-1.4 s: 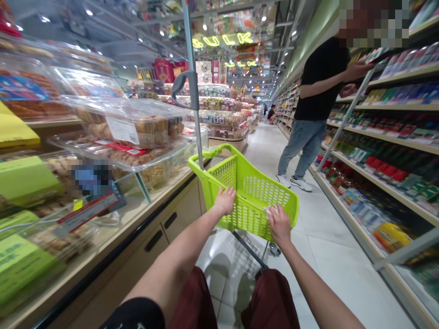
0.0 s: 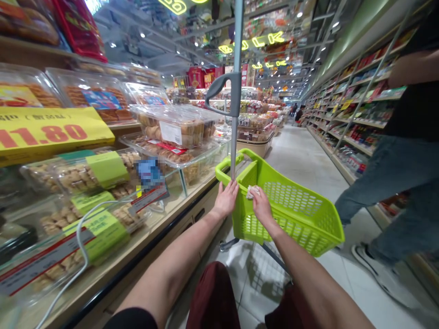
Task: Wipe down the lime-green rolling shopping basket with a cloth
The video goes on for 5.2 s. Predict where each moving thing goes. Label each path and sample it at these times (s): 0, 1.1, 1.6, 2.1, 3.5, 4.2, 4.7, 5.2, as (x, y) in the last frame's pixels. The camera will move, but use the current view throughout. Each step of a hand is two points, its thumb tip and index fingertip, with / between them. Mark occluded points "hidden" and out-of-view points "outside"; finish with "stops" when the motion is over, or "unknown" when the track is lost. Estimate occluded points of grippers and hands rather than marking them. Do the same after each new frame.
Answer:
lime-green rolling shopping basket: (276, 207) (281, 210) (263, 195) (267, 200) (274, 204) (277, 206) (276, 204) (273, 201)
small white cloth: (252, 192) (252, 189) (238, 201) (236, 198) (231, 194) (254, 197) (266, 199) (281, 211)
left hand: (233, 197)/(239, 185) (249, 196)/(244, 184) unknown
right hand: (256, 198)/(249, 191) (257, 195)/(256, 187) (236, 218)/(236, 201) (243, 205)/(233, 196) (235, 205)/(229, 199) (256, 210)/(248, 202) (268, 215)/(260, 206) (284, 227)/(276, 216)

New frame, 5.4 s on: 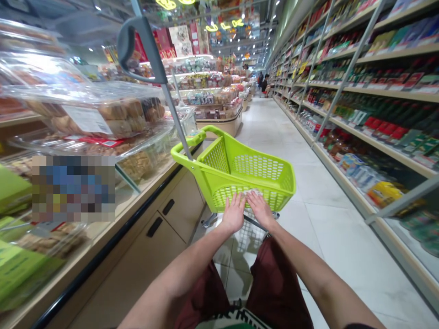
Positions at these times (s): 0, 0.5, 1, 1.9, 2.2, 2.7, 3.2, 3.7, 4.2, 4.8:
small white cloth: (253, 194) (272, 197) (286, 194) (253, 205) (257, 189) (239, 187) (227, 180) (210, 172) (190, 167) (187, 159)
left hand: (241, 215)/(245, 198) (261, 219)/(267, 203) (268, 219)/(274, 204) (254, 206)/(258, 208) (246, 207)/(243, 199) (228, 210)/(228, 195) (218, 207)/(219, 190) (206, 203)/(206, 186) (192, 201)/(191, 185) (188, 197)/(186, 180)
right hand: (252, 205)/(245, 199) (275, 209)/(267, 201) (289, 207)/(283, 197) (259, 211)/(252, 201) (260, 201)/(252, 196) (240, 199)/(234, 195) (230, 193)/(221, 189) (214, 184)/(205, 180) (194, 180)/(186, 176) (191, 172)/(182, 169)

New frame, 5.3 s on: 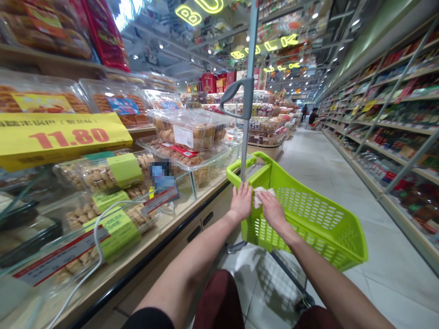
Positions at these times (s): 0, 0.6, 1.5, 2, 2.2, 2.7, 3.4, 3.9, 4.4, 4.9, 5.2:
lime-green rolling shopping basket: (292, 214) (296, 218) (292, 240) (279, 261) (279, 262) (282, 260) (274, 270) (277, 262) (278, 263) (279, 263) (285, 271)
small white cloth: (262, 195) (315, 231) (260, 215) (233, 133) (233, 158) (247, 160) (243, 189) (245, 179) (248, 141) (246, 169) (239, 207)
left hand: (250, 202)/(251, 188) (256, 216)/(262, 198) (235, 226)/(241, 204) (227, 228)/(231, 205) (226, 228)/(232, 207) (228, 232)/(235, 209) (229, 236)/(234, 211) (240, 239)/(235, 211) unknown
right hand: (265, 204)/(256, 195) (319, 235)/(312, 225) (266, 221)/(257, 209) (239, 165)/(222, 148) (234, 179)/(226, 175) (246, 186)/(236, 179) (246, 214)/(237, 209) (246, 206)/(239, 200) (248, 175)/(241, 168) (246, 199)/(240, 193) (245, 219)/(233, 213)

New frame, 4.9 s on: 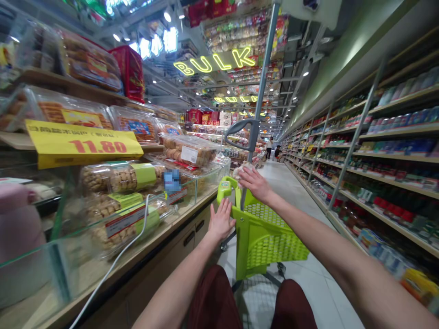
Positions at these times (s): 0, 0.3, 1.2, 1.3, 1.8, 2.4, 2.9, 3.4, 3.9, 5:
lime-green rolling shopping basket: (261, 230) (265, 231) (264, 229) (265, 229) (266, 229) (267, 226) (269, 224) (270, 227) (267, 225) (267, 221)
small white cloth: (242, 171) (237, 195) (257, 216) (251, 213) (256, 213) (251, 213) (255, 213) (255, 212) (257, 215) (254, 212)
left hand: (235, 219)/(232, 203) (232, 218)/(232, 203) (234, 220)/(235, 203) (237, 222)/(238, 205) (237, 224)/(239, 207) (237, 225)/(241, 208) (231, 221)/(234, 204) (233, 223)/(235, 206) (240, 225)/(241, 209) (252, 223)/(249, 207)
right hand: (242, 187)/(238, 185) (241, 202)/(233, 199) (261, 223)/(253, 213) (255, 221)/(247, 211) (261, 222)/(253, 214) (257, 221)/(249, 211) (258, 221)/(251, 211) (257, 222)/(253, 212) (261, 221)/(255, 212) (260, 218)/(252, 208)

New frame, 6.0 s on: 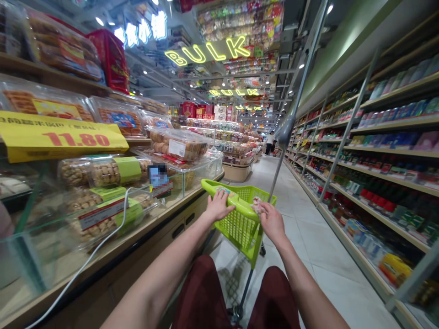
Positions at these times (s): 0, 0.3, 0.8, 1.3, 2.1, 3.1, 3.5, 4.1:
small white cloth: (257, 205) (248, 208) (258, 206) (258, 203) (237, 200) (232, 200) (237, 202) (237, 198)
left hand: (235, 209)/(231, 194) (235, 209)/(232, 196) (228, 213)/(227, 196) (232, 217)/(230, 197) (230, 217)/(230, 198) (230, 205)/(233, 197) (237, 210)/(239, 196) (234, 205)/(239, 195)
right hand: (263, 214)/(255, 206) (255, 218)/(247, 207) (263, 216)/(256, 205) (262, 212)/(256, 202) (244, 209)/(236, 200) (260, 208)/(262, 199) (255, 210)/(256, 200) (257, 212)/(256, 202)

